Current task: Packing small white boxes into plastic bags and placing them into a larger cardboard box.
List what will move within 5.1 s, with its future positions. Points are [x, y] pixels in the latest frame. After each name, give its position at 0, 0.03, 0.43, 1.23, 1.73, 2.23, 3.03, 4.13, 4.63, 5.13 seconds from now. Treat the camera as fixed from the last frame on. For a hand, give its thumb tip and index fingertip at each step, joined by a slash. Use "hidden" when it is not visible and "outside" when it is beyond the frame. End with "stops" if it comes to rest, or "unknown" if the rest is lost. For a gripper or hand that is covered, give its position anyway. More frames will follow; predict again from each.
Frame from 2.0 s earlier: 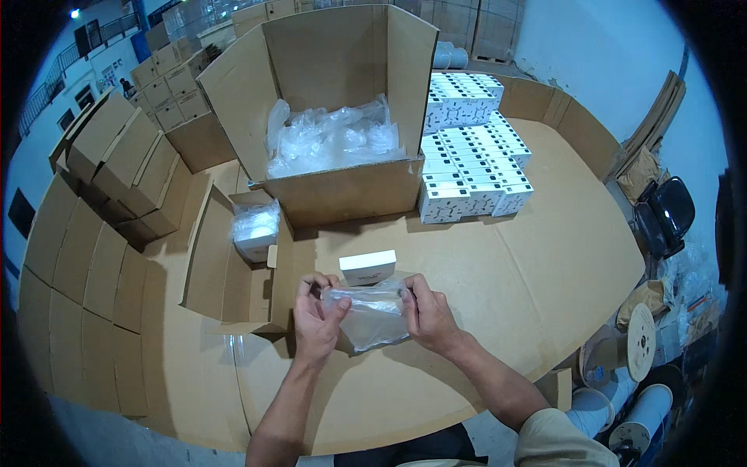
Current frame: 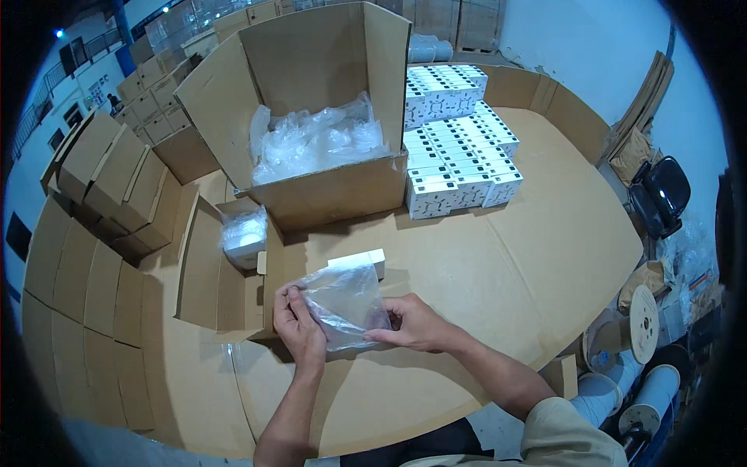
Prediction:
clear plastic bag: [344, 307] [344, 307] [345, 310] [403, 279] [384, 296] [363, 316] [369, 312] [377, 310] [373, 307] [370, 308]
left hand: [291, 289]/[302, 287] [290, 289]/[301, 287] [291, 290]/[303, 290] [367, 317]/[363, 305] [347, 297]/[349, 295] [315, 294]/[328, 302] [337, 297]/[333, 297] [377, 314]/[358, 295] [371, 310]/[353, 299] [368, 306]/[351, 293]
right hand: [365, 334]/[369, 320] [366, 336]/[370, 323] [384, 340]/[398, 334] [438, 254]/[427, 264] [422, 267]/[413, 274] [389, 283]/[386, 296] [397, 277]/[395, 289] [393, 289]/[394, 271] [397, 283]/[401, 268] [398, 284]/[405, 273]

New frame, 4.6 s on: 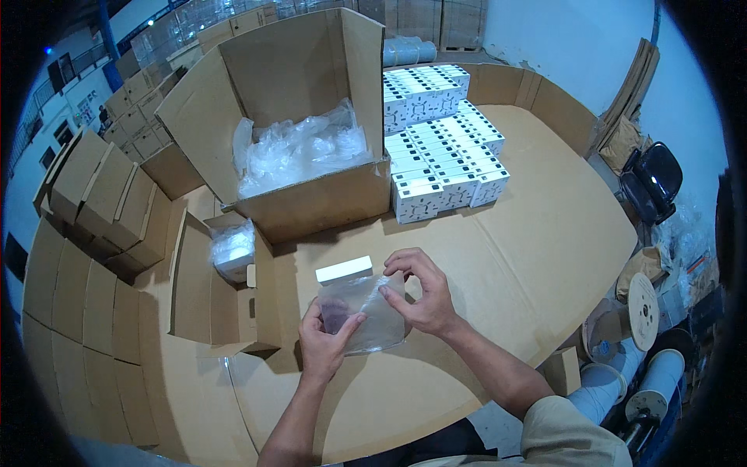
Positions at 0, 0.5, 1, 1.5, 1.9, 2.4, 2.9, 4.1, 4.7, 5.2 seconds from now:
clear plastic bag: [364, 314] [361, 315] [361, 316] [366, 320] [373, 322] [367, 326] [366, 330] [350, 310] stops
small white box with red logo: [344, 274] [344, 274] [344, 274] [344, 274] [344, 274] [344, 274] [344, 274] [347, 273] [367, 251] [367, 230]
left hand: [363, 317]/[344, 306] [360, 313]/[342, 301] [356, 310]/[343, 307] [362, 316]/[349, 306] [381, 331]/[361, 309] [380, 334]/[361, 312] [374, 335]/[363, 318] [358, 323]/[340, 302] [354, 319]/[339, 297] [357, 322]/[339, 292]
right hand: [386, 289]/[389, 274] [388, 289]/[393, 278] [388, 298]/[393, 294] [392, 301]/[389, 292] [389, 306]/[389, 300] [381, 315]/[379, 305] [370, 326]/[364, 313] [375, 284]/[359, 253] [387, 258]/[377, 231] [388, 244]/[400, 231]

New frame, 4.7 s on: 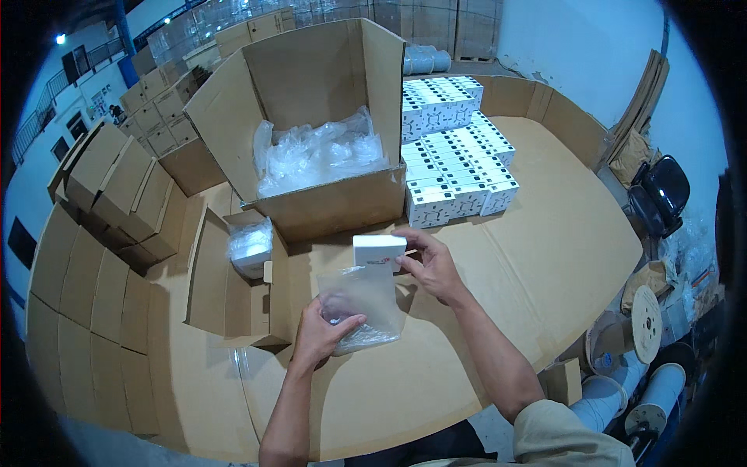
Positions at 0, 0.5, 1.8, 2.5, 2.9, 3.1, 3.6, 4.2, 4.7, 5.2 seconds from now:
small white box with red logo: [379, 253] [380, 233] [364, 272] [352, 279] [354, 287] [358, 302] stops
left hand: [364, 319]/[350, 297] [367, 321]/[350, 292] [363, 317]/[350, 292] [341, 291]/[340, 287] [342, 292]/[341, 285] [342, 292]/[341, 284] [323, 287]/[338, 284] [347, 300]/[345, 286] [338, 292]/[326, 300] [338, 289]/[323, 283]
right hand: [398, 261]/[390, 235] [400, 247]/[412, 236] [389, 261]/[392, 253] [377, 272]/[377, 257] [372, 279]/[367, 269] [373, 277]/[367, 269] [380, 272]/[368, 271] [372, 294]/[365, 281] [375, 282]/[386, 281] [380, 297]/[370, 290]

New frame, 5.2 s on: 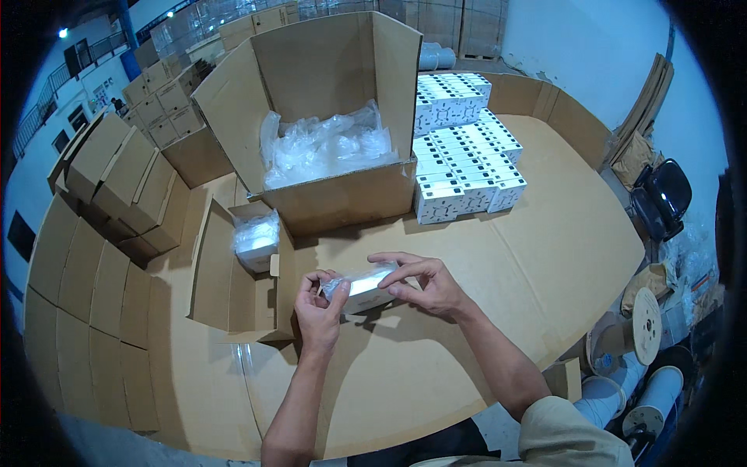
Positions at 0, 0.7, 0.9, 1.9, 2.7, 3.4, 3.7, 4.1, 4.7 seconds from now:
clear plastic bag: [362, 290] [362, 290] [364, 290] [368, 287] [346, 260] [258, 237] [254, 244] [255, 255] [256, 257]
small white box with red logo: [366, 292] [367, 293] [367, 292] [368, 289] [350, 261] [262, 238] [256, 245] [256, 258] [257, 261]
left hand: [346, 284]/[331, 278] [350, 285]/[330, 274] [346, 287]/[322, 277] [364, 295]/[351, 275] [355, 360]/[334, 331] [343, 406]/[332, 385] stops
right hand: [390, 292]/[380, 285] [386, 289]/[377, 273] [386, 289]/[379, 272] [386, 289]/[381, 269] [378, 265]/[373, 249] [294, 238]/[290, 225] [284, 245]/[274, 228] [277, 252]/[269, 245] [297, 275]/[276, 230]

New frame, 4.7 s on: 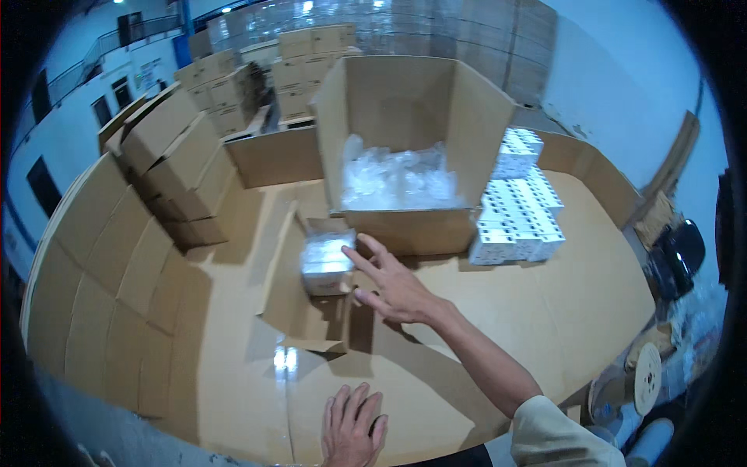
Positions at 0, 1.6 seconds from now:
left hand: [382, 418]/[377, 396] [420, 324]/[419, 299]
right hand: [360, 293]/[348, 248] [485, 183]/[485, 162]

